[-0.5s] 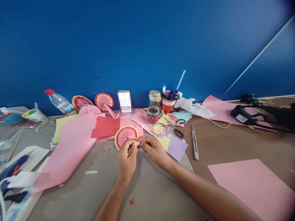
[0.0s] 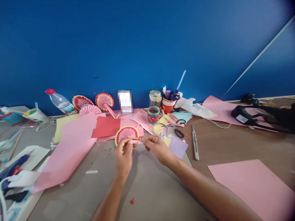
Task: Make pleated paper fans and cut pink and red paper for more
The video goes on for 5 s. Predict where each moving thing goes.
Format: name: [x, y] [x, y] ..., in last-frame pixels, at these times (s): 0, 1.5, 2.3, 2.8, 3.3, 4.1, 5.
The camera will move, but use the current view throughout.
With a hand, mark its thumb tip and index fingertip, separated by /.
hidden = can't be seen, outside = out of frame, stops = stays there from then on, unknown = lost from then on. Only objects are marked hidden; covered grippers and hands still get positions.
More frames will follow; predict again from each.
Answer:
pink pleated paper fan with red and yellow rim and two handles: [127, 135] [127, 135] [126, 137] [122, 133] [122, 132] [115, 125] [135, 126]
left hand: [132, 141]/[135, 142] [119, 137]/[120, 138] [125, 145]/[119, 140] [126, 143]/[121, 137] [125, 140]/[119, 135] [103, 138]/[106, 139] [129, 139]/[127, 134]
right hand: [142, 142]/[146, 147] [149, 144]/[151, 146] [148, 139]/[146, 140] [142, 140]/[142, 142] [132, 125]/[134, 125] [130, 124]/[132, 124] [146, 133]/[148, 134]

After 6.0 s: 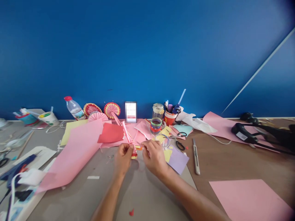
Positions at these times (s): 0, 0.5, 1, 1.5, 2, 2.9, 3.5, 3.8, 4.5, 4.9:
pink pleated paper fan with red and yellow rim and two handles: [132, 145] [135, 144] [133, 141] [130, 138] [132, 138] [135, 145] [132, 137] [132, 136] [133, 139] [130, 142]
left hand: [133, 145]/[131, 149] [136, 148]/[134, 152] [133, 147]/[132, 152] [132, 147]/[131, 152] [131, 148]/[132, 150] [140, 151]/[137, 149] [137, 148]/[134, 147] [136, 148]/[134, 147] [137, 148]/[135, 148] [132, 145]/[130, 149]
right hand: [146, 148]/[141, 147] [143, 150]/[138, 147] [140, 152]/[135, 147] [139, 152]/[134, 148] [137, 152]/[133, 149] [143, 151]/[136, 144] [140, 150]/[135, 145] [137, 151]/[135, 145] [139, 154]/[135, 147] [136, 154]/[135, 150]

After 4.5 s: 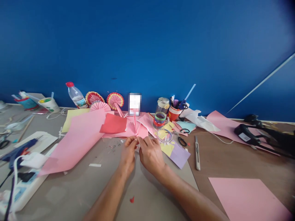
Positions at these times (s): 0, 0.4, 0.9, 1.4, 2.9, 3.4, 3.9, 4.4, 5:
pink pleated paper fan with red and yellow rim and two handles: [136, 131] [134, 133] [130, 133] [135, 133] [132, 130] [131, 130] [141, 128] [139, 127] [143, 125]
left hand: [140, 140]/[138, 140] [136, 136]/[133, 141] [131, 134]/[129, 136] [139, 137]/[138, 141] [145, 141]/[141, 142] [146, 142]/[144, 142] [124, 134]/[116, 126] [138, 138]/[136, 140] [135, 140]/[135, 142]
right hand: [141, 146]/[138, 139] [139, 145]/[137, 142] [142, 141]/[142, 139] [148, 141]/[144, 142] [147, 142]/[145, 143] [145, 143]/[146, 143] [154, 135]/[153, 138] [151, 136]/[149, 138] [155, 134]/[154, 136]

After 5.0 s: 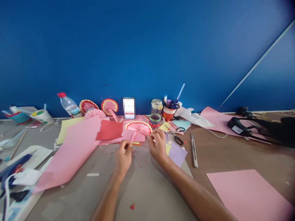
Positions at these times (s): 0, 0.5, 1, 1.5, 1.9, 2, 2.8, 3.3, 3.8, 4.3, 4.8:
pink pleated paper fan with red and yellow rim and two handles: [138, 129] [140, 140] [140, 141] [138, 141] stops
left hand: [131, 144]/[131, 146] [129, 153]/[130, 156] [130, 151]/[131, 155] [132, 151]/[133, 155] [134, 151]/[134, 154] [134, 150]/[134, 153] [135, 150]/[134, 151] [133, 150]/[132, 151] [134, 149]/[133, 151] [131, 150]/[130, 150] [131, 147]/[132, 149]
right hand: [150, 137]/[149, 139] [153, 139]/[152, 142] [146, 147]/[145, 143] [144, 144]/[145, 146] [143, 144]/[145, 145] [143, 144]/[145, 145] [142, 145]/[144, 145] [141, 146]/[144, 144] [141, 145]/[144, 144] stops

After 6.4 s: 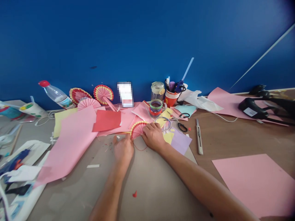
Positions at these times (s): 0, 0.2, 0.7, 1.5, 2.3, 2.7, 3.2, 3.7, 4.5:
pink pleated paper fan with red and yellow rim and two handles: [138, 130] [138, 129] [138, 128] [138, 128] [138, 124] [138, 122] [140, 121] [140, 120] [139, 122]
left hand: [130, 140]/[130, 139] [131, 138]/[129, 137] [129, 136]/[129, 136] [130, 135]/[131, 135] [129, 135]/[129, 136] [130, 134]/[131, 138] [133, 135]/[133, 138] [130, 133]/[130, 132] [141, 136]/[139, 133]
right hand: [142, 133]/[144, 133] [142, 133]/[144, 133] [142, 133]/[144, 133] [142, 133]/[144, 133] [149, 128]/[149, 130] [147, 130]/[149, 127] [149, 125]/[151, 128] [148, 126]/[149, 129] [148, 125]/[149, 129]

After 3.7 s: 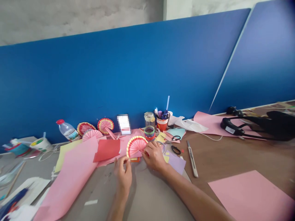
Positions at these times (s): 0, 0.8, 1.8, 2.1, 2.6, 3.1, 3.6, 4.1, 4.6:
pink pleated paper fan with red and yellow rim and two handles: [137, 146] [136, 148] [133, 149] [131, 150] [133, 151] [133, 152] [137, 155] [140, 151] [144, 153]
left hand: [128, 159]/[129, 159] [138, 162]/[136, 159] [137, 158]/[138, 155] [135, 157]/[136, 156] [133, 159]/[133, 157] [136, 159]/[138, 158] [138, 159]/[138, 163] [141, 160]/[142, 160] [148, 166]/[145, 172]
right hand: [144, 151]/[146, 155] [144, 150]/[145, 154] [141, 153]/[141, 158] [139, 157]/[137, 159] [138, 152]/[137, 152] [140, 155]/[138, 153] [140, 149]/[141, 150] [145, 143]/[147, 149] [145, 142]/[148, 146]

